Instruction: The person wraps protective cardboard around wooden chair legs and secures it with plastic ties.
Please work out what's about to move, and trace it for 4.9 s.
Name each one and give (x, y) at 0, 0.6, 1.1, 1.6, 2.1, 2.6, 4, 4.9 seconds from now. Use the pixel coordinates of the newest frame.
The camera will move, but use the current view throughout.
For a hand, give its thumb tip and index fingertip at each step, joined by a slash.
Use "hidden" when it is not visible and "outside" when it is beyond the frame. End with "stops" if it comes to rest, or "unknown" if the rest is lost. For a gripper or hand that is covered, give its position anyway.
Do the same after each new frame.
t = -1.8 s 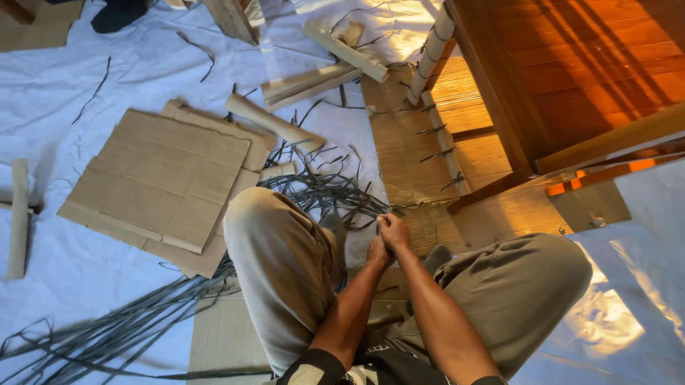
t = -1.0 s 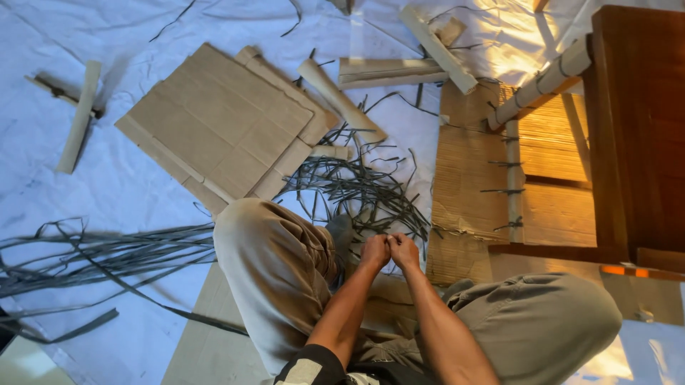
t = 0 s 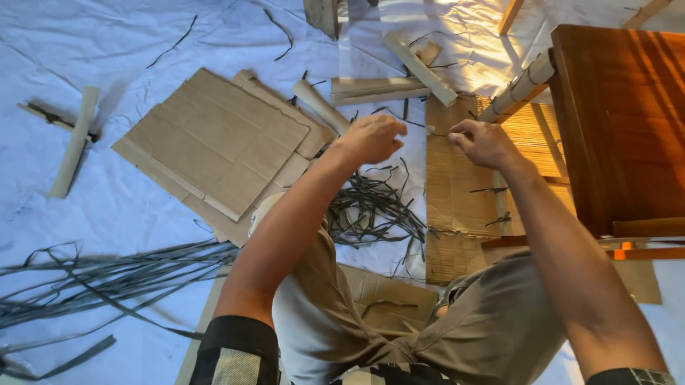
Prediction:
long curled cardboard sleeve: (420, 67) (420, 67) (420, 67) (420, 67) (420, 67) (425, 59) (386, 92) (398, 153)
folded corrugated cardboard strip: (380, 96) (380, 96) (380, 96) (380, 96) (380, 96) (380, 96) (359, 88) (370, 121)
left hand: (398, 141)/(402, 135) (411, 162)/(415, 157) (404, 169)/(405, 168) (383, 173)/(385, 172) (378, 169)/(379, 169) (365, 165)/(367, 165) (366, 160)/(368, 164) (353, 153)/(355, 154)
right hand: (455, 136)/(453, 131) (446, 121)/(444, 118) (424, 115)/(425, 110) (429, 106)/(429, 100) (419, 109)/(417, 102) (425, 100)/(425, 70) (405, 133)/(408, 126) (411, 180)/(421, 176)

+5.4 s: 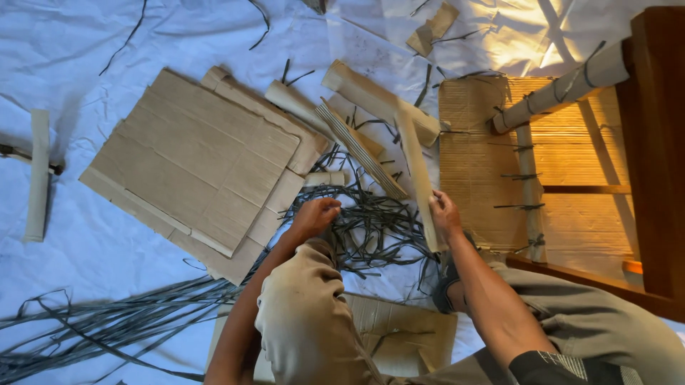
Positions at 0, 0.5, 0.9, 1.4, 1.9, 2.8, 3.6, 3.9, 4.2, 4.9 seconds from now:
long curled cardboard sleeve: (418, 180) (419, 161) (433, 175) (547, 270) (581, 323) (578, 297) (582, 299) (581, 296) (581, 293) (570, 294)
left hand: (337, 211)/(341, 206) (359, 163)/(362, 153) (454, 152)/(425, 124) (551, 280)/(547, 256) (578, 318)/(566, 289) (568, 308)/(575, 283) (572, 309)/(579, 263) (559, 300)/(567, 253) (558, 298)/(565, 263) (566, 290)/(558, 270)
right hand: (428, 199)/(430, 192) (425, 198)/(428, 183) (425, 223)/(436, 207) (512, 263)/(563, 257) (567, 311)/(592, 322) (555, 306)/(565, 299) (566, 316)/(599, 304) (568, 309)/(601, 307) (574, 301)/(595, 305) (562, 293)/(585, 298)

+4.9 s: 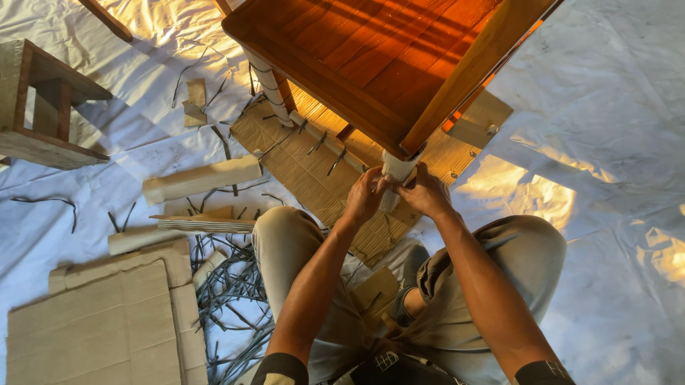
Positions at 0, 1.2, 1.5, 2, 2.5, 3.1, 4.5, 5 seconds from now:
thin dark plastic tie: hidden hidden hidden hidden (323, 244) (349, 207) (351, 210) (371, 205)
left hand: (390, 177)/(384, 170) (365, 213)/(361, 203) (346, 242)/(342, 237) (339, 270)/(333, 259) (335, 262)/(332, 255) (340, 207)/(337, 203) (329, 196)/(319, 192) (372, 203)/(370, 201)
right hand: (391, 181)/(413, 169) (389, 237)/(398, 234) (372, 248)/(379, 244) (371, 254)/(377, 248) (371, 252)/(374, 247) (363, 213)/(361, 211) (369, 215)/(369, 218) (372, 206)/(370, 208)

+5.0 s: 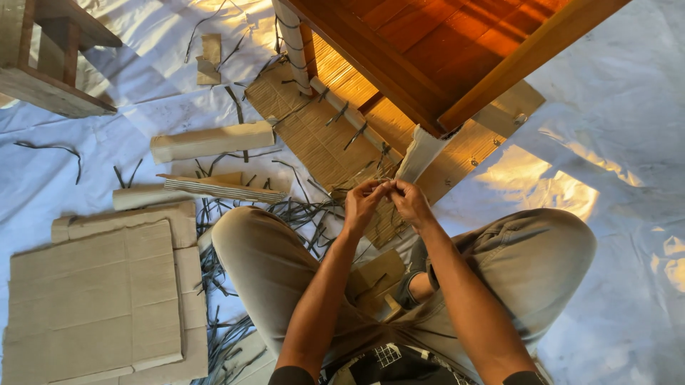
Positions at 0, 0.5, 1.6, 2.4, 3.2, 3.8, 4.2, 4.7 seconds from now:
thin dark plastic tie: (386, 185) (378, 178) (444, 143) (417, 148) (415, 147) (413, 143) (414, 144) (419, 145)
left hand: (388, 183)/(385, 181) (356, 170)/(356, 175) (398, 201)/(396, 196) (408, 155)/(410, 136) (395, 150)/(411, 132) (399, 136)/(398, 131) (403, 147)/(400, 146) (409, 148)/(408, 147)
right hand: (387, 187)/(384, 188) (396, 185)/(398, 188) (485, 145)/(479, 152) (411, 152)/(425, 138) (409, 151)/(426, 146) (411, 149)/(429, 145) (409, 144)/(429, 141) (415, 151)/(439, 140)

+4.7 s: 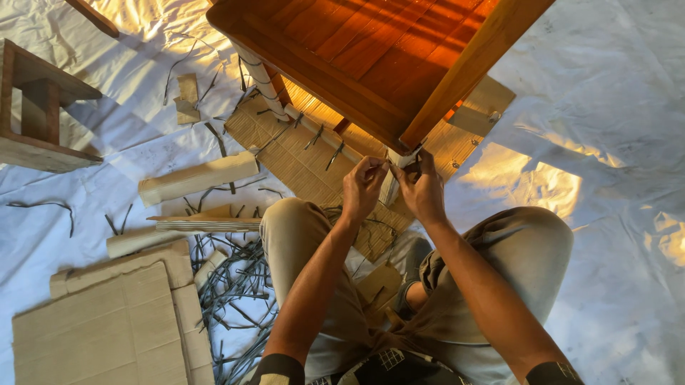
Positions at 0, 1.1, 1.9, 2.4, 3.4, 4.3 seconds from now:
thin dark plastic tie: (394, 163) (399, 169) (396, 178) stops
left hand: (385, 166)/(383, 165) (398, 181)/(399, 178) (398, 187)/(396, 190) (402, 196)/(403, 189) (392, 190)/(394, 185) (397, 183)/(397, 187)
right hand: (391, 169)/(413, 155) (403, 171)/(409, 172) (404, 201)/(402, 201) (396, 177)/(398, 172) (402, 190)/(396, 183) (401, 196)/(398, 188)

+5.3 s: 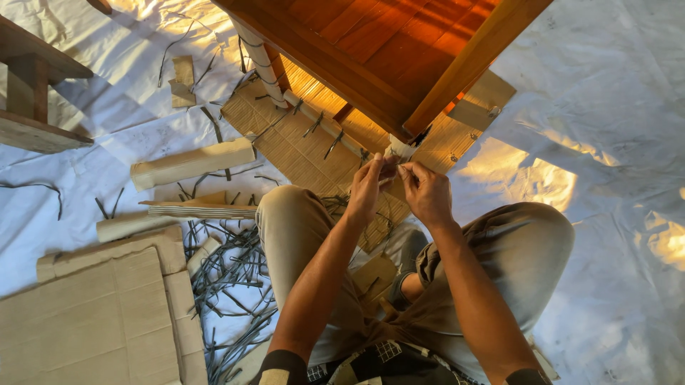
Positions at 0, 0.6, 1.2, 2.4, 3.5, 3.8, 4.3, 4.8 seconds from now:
left hand: (380, 154)/(395, 163) (389, 161)/(398, 164) (388, 165)/(386, 163) (384, 161)/(383, 159) (408, 176)/(406, 175) (408, 179)/(404, 179) (404, 181)/(404, 175) (394, 180)/(398, 173)
right hand: (402, 169)/(399, 172) (401, 168)/(402, 172) (409, 161)/(410, 162) (417, 150)/(415, 152) (402, 179)/(400, 178) (406, 184)/(402, 178) (403, 166)/(405, 167) (404, 168)/(399, 160)

